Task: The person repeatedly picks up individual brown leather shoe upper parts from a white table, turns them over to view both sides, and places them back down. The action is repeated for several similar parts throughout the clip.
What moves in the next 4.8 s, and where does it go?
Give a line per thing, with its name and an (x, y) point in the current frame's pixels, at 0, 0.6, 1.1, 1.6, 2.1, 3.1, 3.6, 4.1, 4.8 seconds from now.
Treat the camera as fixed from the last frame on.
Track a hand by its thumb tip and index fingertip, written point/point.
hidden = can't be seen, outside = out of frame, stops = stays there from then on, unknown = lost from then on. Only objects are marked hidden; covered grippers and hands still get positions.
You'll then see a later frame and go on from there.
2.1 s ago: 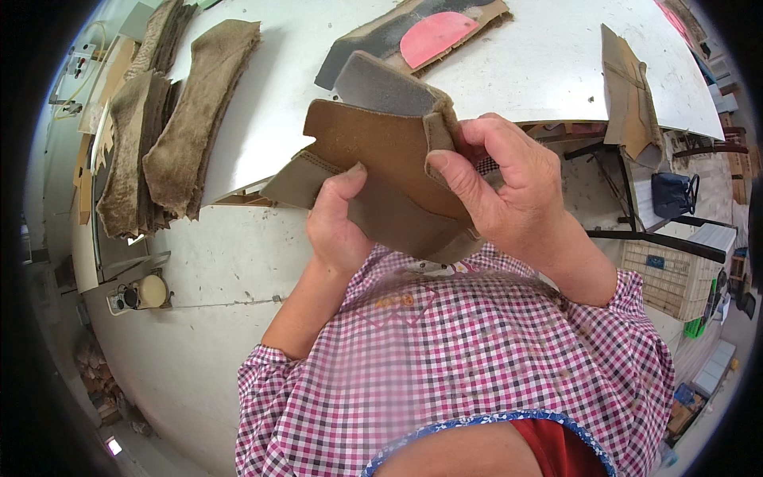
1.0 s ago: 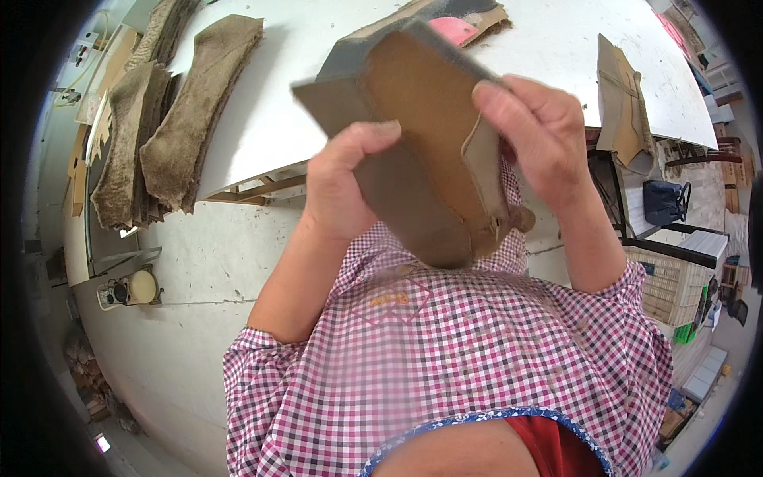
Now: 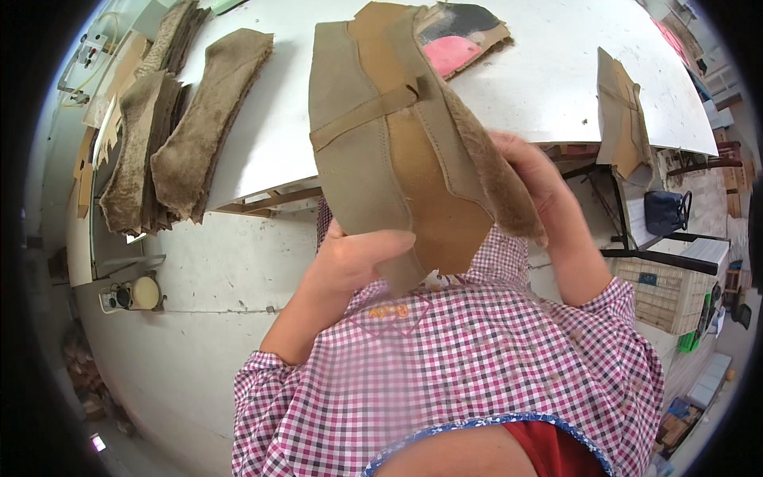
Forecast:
brown fur-lined leather shoe upper: (405, 137) (404, 146) (376, 128) (380, 117) (370, 114) (402, 126) (432, 114) (464, 110) (399, 38)
left hand: (403, 237)/(412, 197) (396, 221)/(400, 191) (383, 214)/(392, 163) (387, 213)/(397, 169) (422, 189)/(413, 158) (448, 207)/(433, 172) (463, 217)/(449, 186) (470, 233)/(454, 200) (339, 144)/(326, 113)
right hand: (489, 130)/(466, 134) (467, 103)/(457, 108) (467, 189)/(478, 160) (471, 203)/(478, 187) (461, 188)/(469, 172) (475, 180)/(477, 166) (498, 138)/(494, 139) (546, 73)/(546, 104) outside

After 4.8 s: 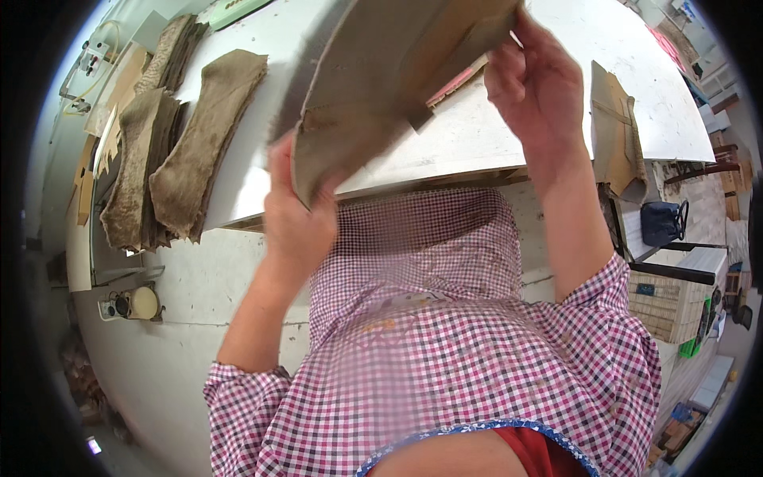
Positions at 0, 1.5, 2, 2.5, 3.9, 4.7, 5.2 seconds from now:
brown fur-lined leather shoe upper: (387, 72) (414, 155) (440, 148) (417, 154) (201, 142) stops
brown fur-lined leather shoe upper: (459, 81) (459, 81) (459, 81) (459, 81) (400, 61) (421, 84) (592, 129)
brown fur-lined leather shoe upper: hidden hidden hidden hidden hidden (470, 35) (427, 65)
left hand: (332, 174)/(319, 143) (323, 142)/(309, 130) (411, 144)/(404, 105) (417, 159)/(410, 116) (370, 94)/(356, 67) (414, 82)/(418, 80) (418, 99)/(423, 83)
right hand: (536, 23)/(508, 24) (405, 170)/(402, 129) (412, 166)/(411, 119) (496, 147)/(511, 112) (434, 65)/(442, 96) (444, 75)/(448, 84) (624, 129)/(599, 116)

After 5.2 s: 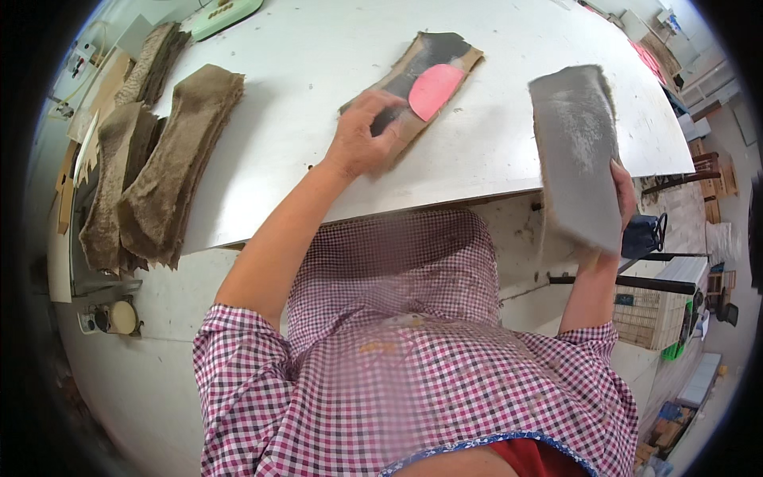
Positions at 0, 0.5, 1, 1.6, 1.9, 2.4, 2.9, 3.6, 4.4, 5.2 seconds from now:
brown fur-lined leather shoe upper: (578, 161) (400, 173) (392, 141) (389, 207) (394, 211) (379, 196) (379, 197) (365, 212) (391, 230) (371, 217)
brown fur-lined leather shoe upper: (415, 89) (474, 79) stops
left hand: (403, 123)/(409, 107) (334, 148)/(382, 136) (395, 177)/(408, 158) (331, 236)/(370, 197) (352, 232)/(390, 203) (354, 238)/(395, 207) (363, 244)/(398, 217) (279, 211)/(325, 173) (314, 214)/(352, 190) (304, 201)/(343, 166)
right hand: (608, 157)/(584, 143) (469, 211)/(442, 205) (430, 207)/(439, 173) (455, 179)/(445, 187) (437, 182)/(432, 187) (444, 211)/(452, 194) (457, 222)/(459, 212) (459, 238)/(471, 235) (478, 153)/(439, 147) (440, 230)/(454, 205)

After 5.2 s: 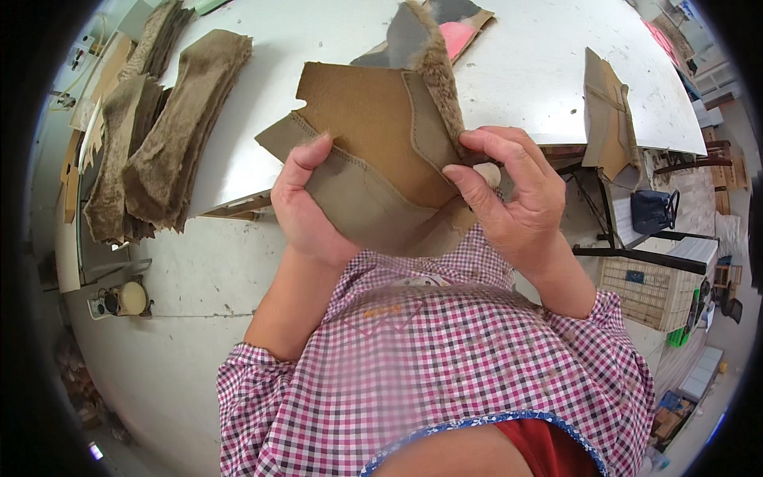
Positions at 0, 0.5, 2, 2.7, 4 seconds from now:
brown fur-lined leather shoe upper: (381, 161) (377, 172) (400, 183) (459, 145) (408, 149)
left hand: (311, 142)/(352, 106) (307, 158)/(347, 124) (368, 164)/(402, 151) (344, 193)/(405, 146) (410, 234)/(426, 177)
right hand: (453, 169)/(468, 142) (452, 190)/(464, 175) (458, 169)/(485, 188) (554, 66)/(523, 58) (431, 144)/(411, 149)

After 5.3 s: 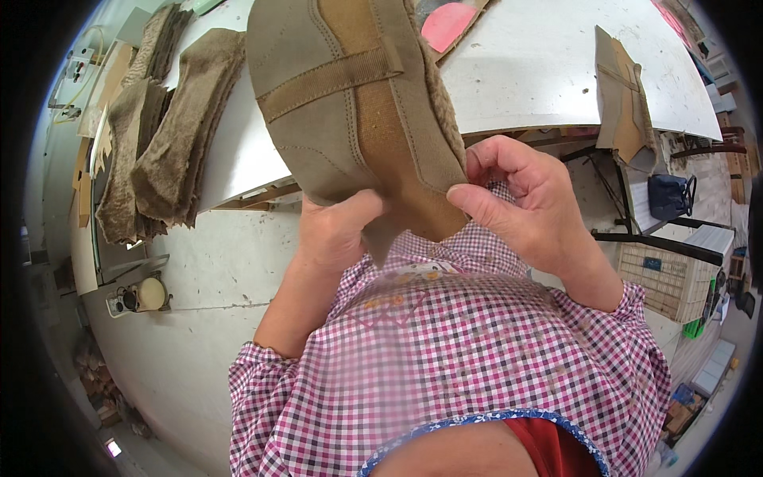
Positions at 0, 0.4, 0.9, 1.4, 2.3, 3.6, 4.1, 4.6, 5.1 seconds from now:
brown fur-lined leather shoe upper: (358, 107) (355, 104) (369, 106) (396, 109) (439, 96) (420, 112) (408, 109) (411, 110) (402, 106)
left hand: (377, 196)/(383, 155) (396, 168)/(384, 130) (417, 183)/(404, 151) (442, 195)/(424, 158) (466, 217)/(456, 193) (352, 163)/(358, 139) (315, 100)/(327, 106) (326, 99)/(317, 106) (319, 108)/(309, 100)
right hand: (458, 198)/(465, 181) (454, 183)/(465, 166) (455, 179)/(461, 168) (467, 170)/(480, 167) (508, 100)/(511, 136) (481, 83)/(488, 81) (450, 110)/(440, 82) (449, 116)/(442, 84) (365, 125)/(353, 92)

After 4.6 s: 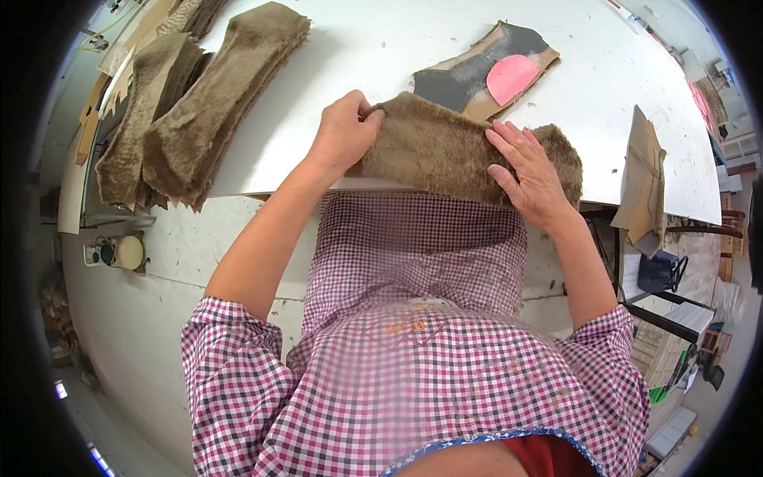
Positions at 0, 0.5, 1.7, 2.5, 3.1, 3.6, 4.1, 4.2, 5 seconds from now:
brown fur-lined leather shoe upper: (465, 155) (462, 151) (480, 159) (222, 94) stops
brown fur-lined leather shoe upper: (489, 74) (489, 74) (489, 74) (489, 74) (489, 74) (528, 78) (449, 151) (444, 147) (440, 176)
left hand: (375, 115)/(365, 120) (370, 124)/(360, 111) (426, 142)/(402, 91) (194, 54)/(184, 80) (320, 37)/(318, 37) (509, 175)/(509, 151) (420, 143)/(450, 140) (410, 144)/(447, 138) (374, 180)/(411, 167)
right hand: (494, 167)/(493, 134) (414, 154)/(408, 118) (539, 162)/(566, 132) (571, 141)/(562, 130) (530, 114)/(525, 105) (554, 90)/(528, 97) (506, 161)/(479, 148) (505, 155)/(489, 136) (514, 139)/(504, 145)

